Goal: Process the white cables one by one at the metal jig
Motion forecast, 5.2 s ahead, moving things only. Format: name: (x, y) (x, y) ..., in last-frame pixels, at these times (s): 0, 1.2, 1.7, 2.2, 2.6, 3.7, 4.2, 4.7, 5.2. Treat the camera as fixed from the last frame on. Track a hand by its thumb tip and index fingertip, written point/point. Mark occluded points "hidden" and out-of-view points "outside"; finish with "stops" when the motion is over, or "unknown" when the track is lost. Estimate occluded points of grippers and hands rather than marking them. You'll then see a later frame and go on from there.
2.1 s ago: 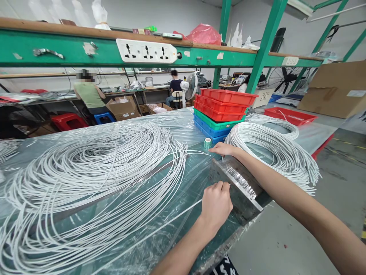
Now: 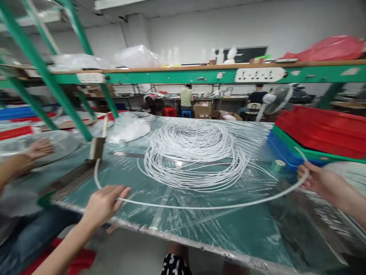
white cable: hidden (88, 192) (80, 179) (149, 184) (195, 187) (220, 187) (217, 186) (214, 185) (212, 186)
left hand: (129, 190)/(124, 196) (132, 202)/(139, 195) (116, 209)/(120, 205) unknown

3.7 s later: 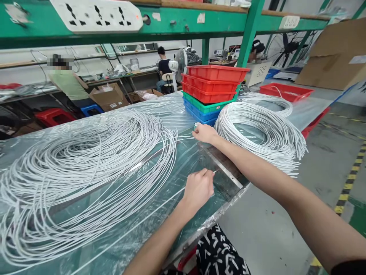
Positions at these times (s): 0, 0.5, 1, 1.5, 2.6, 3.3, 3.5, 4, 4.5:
white cable: (137, 225) (131, 229) (127, 232) (125, 233) (125, 234) (123, 236) stops

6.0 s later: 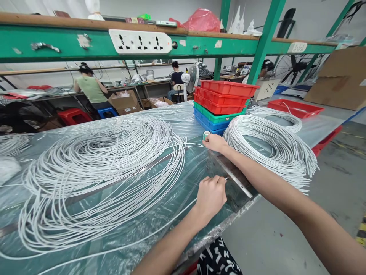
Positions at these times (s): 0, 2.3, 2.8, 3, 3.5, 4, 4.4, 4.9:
white cable: hidden hidden hidden hidden hidden outside (155, 216) (166, 203)
left hand: (222, 181)/(222, 188) (26, 258)/(50, 230) outside/(64, 264) outside outside (192, 206)/(194, 205) (216, 175)/(216, 182) (216, 174)/(216, 182)
right hand: (204, 141)/(207, 146) (174, 144)/(182, 145) unknown

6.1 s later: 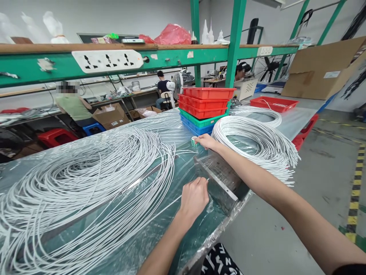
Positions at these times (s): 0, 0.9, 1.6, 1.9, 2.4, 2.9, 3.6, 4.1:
white cable: (143, 227) (139, 230) (139, 230) (139, 230) (138, 231) (110, 266) hidden outside
left hand: (205, 182)/(205, 189) (204, 182)/(205, 189) (203, 182)/(205, 189) (203, 182)/(205, 189) (204, 182)/(206, 190) (194, 175)/(199, 179) outside outside
right hand: (194, 139)/(194, 144) (194, 140)/(195, 144) (194, 140)/(194, 145) (194, 140)/(195, 145) (194, 141)/(194, 145) (189, 136)/(191, 141) (159, 210)/(168, 212) (199, 133)/(201, 138)

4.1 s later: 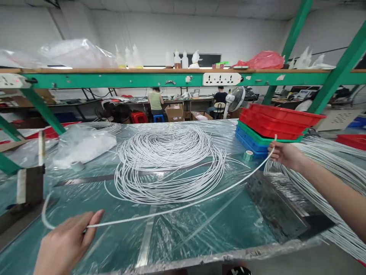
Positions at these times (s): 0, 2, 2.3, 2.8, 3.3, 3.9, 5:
white cable: hidden hidden (197, 205) (214, 191) (214, 192) (205, 196) (205, 194)
left hand: (98, 220)/(96, 222) (178, 211)/(177, 208) (262, 206)/(262, 208) (270, 184)/(264, 192) (271, 187)/(268, 195) stops
right hand: (271, 142)/(275, 147) (256, 154)/(256, 156) (256, 153)/(256, 156) (254, 153)/(255, 155) (254, 153)/(255, 156) (254, 154)/(257, 160) (254, 153)/(258, 159)

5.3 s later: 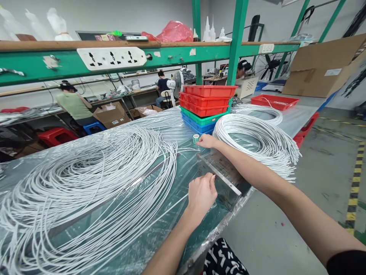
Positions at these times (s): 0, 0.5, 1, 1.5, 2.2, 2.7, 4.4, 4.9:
white cable: (146, 228) (146, 228) (147, 228) (148, 226) outside outside hidden hidden
left hand: (211, 177)/(212, 185) (211, 177)/(213, 184) (212, 177)/(213, 185) (212, 177)/(213, 186) (180, 197)/(190, 192) outside unknown
right hand: (197, 143)/(202, 147) (195, 145)/(202, 146) (194, 144)/(202, 145) (195, 143)/(202, 145) (178, 181)/(179, 183) (162, 221)/(179, 227) unknown

